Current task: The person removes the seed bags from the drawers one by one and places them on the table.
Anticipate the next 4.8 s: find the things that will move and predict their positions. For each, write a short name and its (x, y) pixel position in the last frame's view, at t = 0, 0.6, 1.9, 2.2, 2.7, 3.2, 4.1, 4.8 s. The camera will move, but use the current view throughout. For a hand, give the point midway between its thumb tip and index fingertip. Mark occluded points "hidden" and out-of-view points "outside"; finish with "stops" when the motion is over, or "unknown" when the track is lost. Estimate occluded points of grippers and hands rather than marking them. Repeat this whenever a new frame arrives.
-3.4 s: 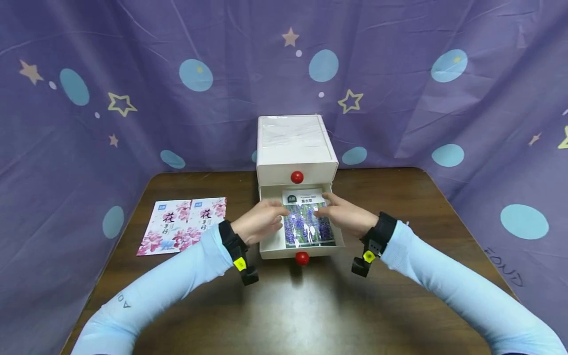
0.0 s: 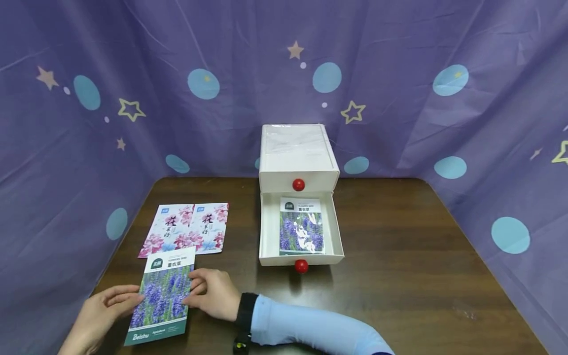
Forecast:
lavender seed packet: (163, 295) (152, 295) (151, 291) (157, 279) stops
left hand: (146, 292) (135, 298) (133, 284) (160, 262) (218, 238) (285, 232) (290, 224) (282, 218)
right hand: (188, 290) (169, 295) (169, 290) (188, 283) (247, 254) (309, 227) (321, 221) (319, 217)

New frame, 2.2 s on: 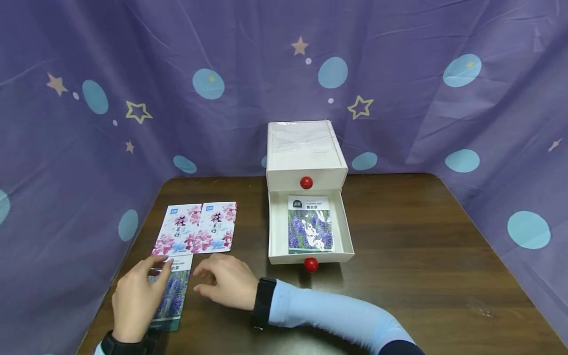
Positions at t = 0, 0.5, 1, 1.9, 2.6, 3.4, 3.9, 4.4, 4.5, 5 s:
lavender seed packet: (311, 224) (311, 224) (311, 224) (312, 225) (306, 220) (292, 237) (252, 263) (214, 291) (212, 291) (208, 291)
left hand: (171, 263) (228, 238) (294, 232) (299, 222) (290, 217) (269, 234) (230, 262) (196, 293) (195, 293) (191, 293)
right hand: (200, 283) (257, 254) (318, 225) (330, 219) (328, 215) (319, 236) (283, 263) (242, 293) (238, 294) (230, 293)

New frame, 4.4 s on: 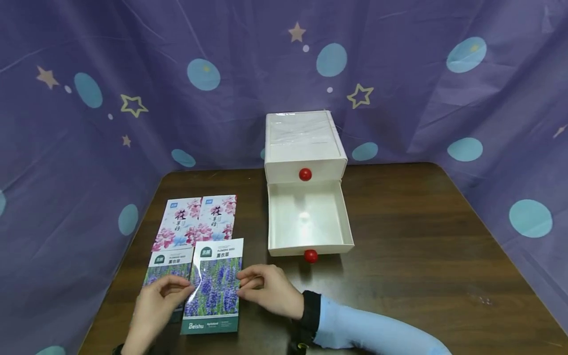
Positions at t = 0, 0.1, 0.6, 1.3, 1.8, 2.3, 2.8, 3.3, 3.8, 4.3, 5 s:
white drawer with red knob: (309, 221) (309, 221) (309, 221) (309, 221) (309, 221) (309, 221) (309, 221) (310, 222) (305, 204) (303, 193) (303, 191)
left hand: (197, 287) (195, 287) (192, 287) (189, 286) (190, 284) (215, 245) (270, 180) (278, 165) (276, 162) (277, 162) (280, 174)
right hand: (241, 286) (238, 287) (231, 286) (229, 285) (231, 286) (270, 287) (308, 272) (311, 261) (308, 226) (304, 198) (307, 212)

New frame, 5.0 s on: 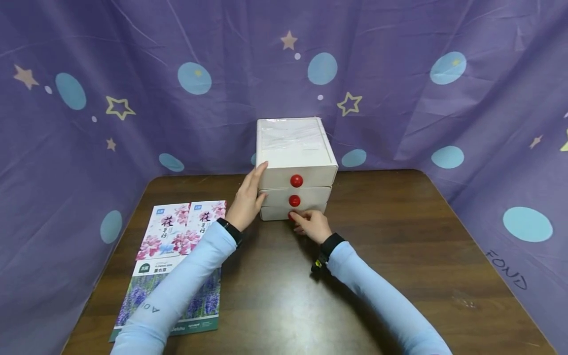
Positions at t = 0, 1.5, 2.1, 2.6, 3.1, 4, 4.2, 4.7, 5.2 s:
white drawer with red knob: (289, 213) (294, 229) (295, 243) stops
white flower seed packet: hidden (299, 228) (299, 228) (299, 228) (298, 235) (299, 232) (299, 231) (300, 233) (331, 247)
left hand: (272, 179) (270, 176) (270, 177) (269, 186) (288, 228) (289, 232) (285, 229) (283, 234) (311, 250)
right hand: (298, 217) (297, 249) (299, 279) (311, 264) (312, 225) (314, 219) (317, 218) (324, 228) (357, 242)

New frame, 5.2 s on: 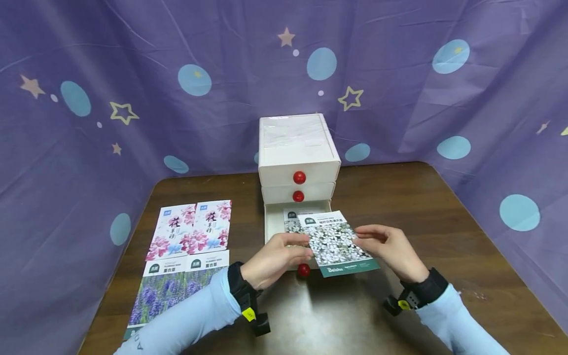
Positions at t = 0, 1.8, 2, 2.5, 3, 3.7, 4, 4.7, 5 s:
white flower seed packet: (336, 243) (383, 210) (383, 210) (376, 211) stops
white flower seed packet: (296, 223) (296, 223) (296, 223) (296, 223) (296, 223) (302, 234) (301, 234) (295, 234) (296, 233)
left hand: (317, 246) (398, 220) (398, 223) (361, 230) (307, 228) (298, 232) (297, 232) (291, 228) (287, 232)
right hand: (362, 237) (408, 214) (408, 209) (379, 208) (332, 229) (320, 228) (322, 226) (320, 222) (322, 219)

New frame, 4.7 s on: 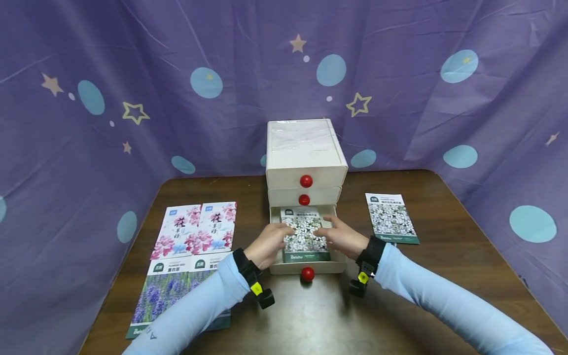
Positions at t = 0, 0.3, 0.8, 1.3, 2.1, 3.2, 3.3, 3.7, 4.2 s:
white flower seed packet: (304, 235) (306, 232) (315, 233) (344, 249) (403, 227) (429, 216) stops
left hand: (297, 231) (293, 235) (297, 239) (326, 251) (397, 232) (431, 236) (432, 238) (429, 236) (427, 220)
right hand: (325, 226) (328, 223) (343, 227) (378, 243) (434, 238) (460, 228) (461, 229) (463, 228) (454, 222)

